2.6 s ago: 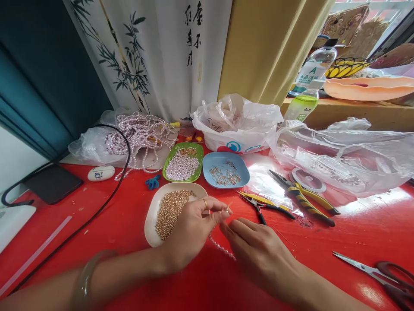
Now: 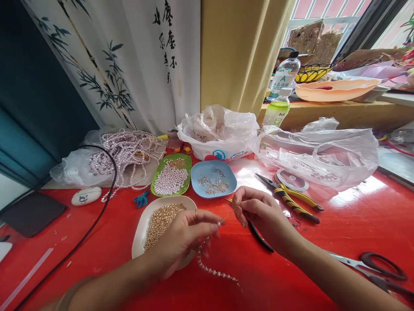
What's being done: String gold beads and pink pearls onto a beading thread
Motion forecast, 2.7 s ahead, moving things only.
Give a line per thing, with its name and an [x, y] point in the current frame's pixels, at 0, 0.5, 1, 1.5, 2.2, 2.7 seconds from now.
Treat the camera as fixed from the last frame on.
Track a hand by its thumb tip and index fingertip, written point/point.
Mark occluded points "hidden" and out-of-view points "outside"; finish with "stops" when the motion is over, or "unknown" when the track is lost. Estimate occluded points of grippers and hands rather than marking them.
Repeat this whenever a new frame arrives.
pearl and gold bead strand: [199, 257] [197, 258] [196, 259] [193, 252] stops
left hand: [218, 226]/[222, 223] [222, 224]/[219, 229] [217, 224]/[222, 228] [215, 224]/[215, 229] [218, 227]/[221, 230] [219, 227]/[221, 230]

